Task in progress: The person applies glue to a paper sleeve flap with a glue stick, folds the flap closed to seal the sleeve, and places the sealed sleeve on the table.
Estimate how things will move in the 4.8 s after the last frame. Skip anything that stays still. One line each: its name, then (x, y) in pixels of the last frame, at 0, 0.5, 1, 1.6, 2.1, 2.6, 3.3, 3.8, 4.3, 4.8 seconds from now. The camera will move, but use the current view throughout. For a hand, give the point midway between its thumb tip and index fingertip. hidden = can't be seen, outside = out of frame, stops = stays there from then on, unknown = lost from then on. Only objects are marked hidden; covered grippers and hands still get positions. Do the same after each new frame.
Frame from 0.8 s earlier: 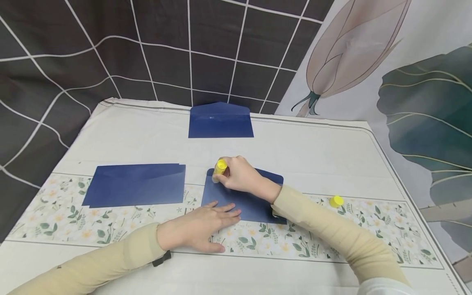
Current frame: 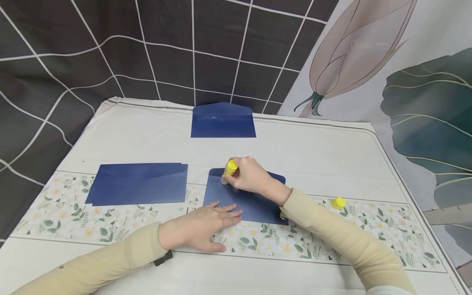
yellow glue stick: (230, 170) (238, 179) (253, 168) (262, 157) (263, 152) (262, 153) (266, 165) (267, 173) stops
right hand: (228, 176) (236, 182) (252, 169) (262, 157) (264, 153) (262, 154) (267, 167) (268, 174) stops

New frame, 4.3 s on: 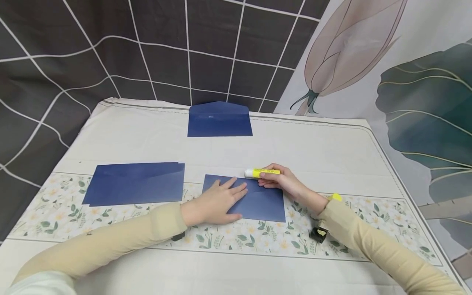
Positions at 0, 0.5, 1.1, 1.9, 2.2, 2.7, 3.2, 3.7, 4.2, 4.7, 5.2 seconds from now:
left hand: (248, 204) (254, 205) (234, 202) (238, 198) (260, 204) (266, 207) (267, 206) (257, 206) (236, 203) (220, 199) (219, 196)

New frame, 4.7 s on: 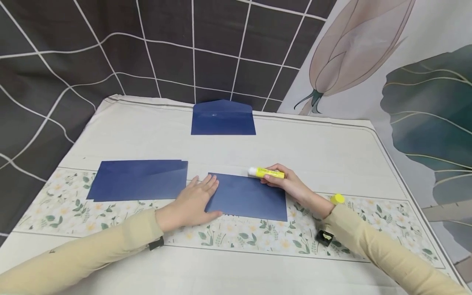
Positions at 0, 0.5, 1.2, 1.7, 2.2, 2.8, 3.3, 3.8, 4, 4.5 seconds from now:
yellow glue stick: (266, 173) (266, 175) (270, 174) (276, 173) (278, 174) (278, 185) (281, 187) (281, 191) stops
blue paper envelope: (246, 196) (246, 196) (245, 196) (244, 195) (236, 190) (182, 177) (148, 176) (147, 180) (147, 180) (150, 183)
left hand: (223, 198) (222, 194) (223, 188) (221, 184) (209, 172) (150, 155) (117, 159) (115, 166) (117, 164) (152, 139)
right hand: (267, 174) (267, 175) (270, 175) (276, 174) (279, 176) (278, 187) (281, 190) (282, 194) stops

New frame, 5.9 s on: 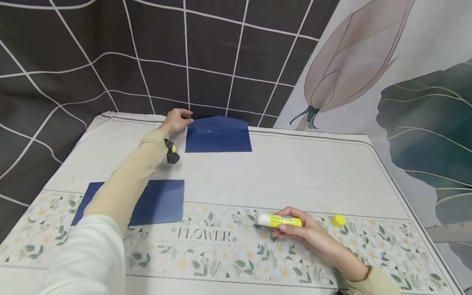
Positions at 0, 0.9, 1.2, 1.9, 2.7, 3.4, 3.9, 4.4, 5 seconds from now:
yellow glue stick: (280, 220) (281, 220) (282, 222) (282, 225) (290, 220) (292, 218) stops
blue paper envelope: (218, 138) (221, 139) (225, 139) (226, 170) (242, 211) (241, 222) stops
left hand: (193, 116) (195, 119) (198, 118) (196, 143) (213, 177) (212, 189) (212, 192) (225, 206) (231, 257)
right hand: (280, 224) (281, 223) (282, 224) (283, 228) (291, 223) (294, 221) (294, 218) (294, 217) unknown

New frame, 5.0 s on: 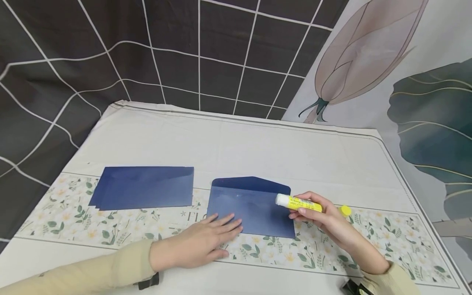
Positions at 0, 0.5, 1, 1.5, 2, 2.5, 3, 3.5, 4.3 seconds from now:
yellow glue stick: (298, 204) (297, 204) (296, 199) (296, 194) (294, 191) (290, 189) (282, 188) (266, 185) (247, 186)

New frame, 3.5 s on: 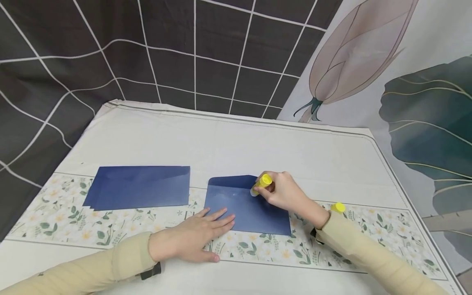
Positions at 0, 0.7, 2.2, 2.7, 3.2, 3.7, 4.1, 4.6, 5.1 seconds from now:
yellow glue stick: (262, 184) (244, 184) (224, 183) (224, 183) (224, 182) (221, 180) (221, 179) (233, 180) (251, 183)
right hand: (258, 189) (239, 190) (220, 191) (220, 190) (220, 188) (217, 186) (217, 185) (230, 186) (248, 187)

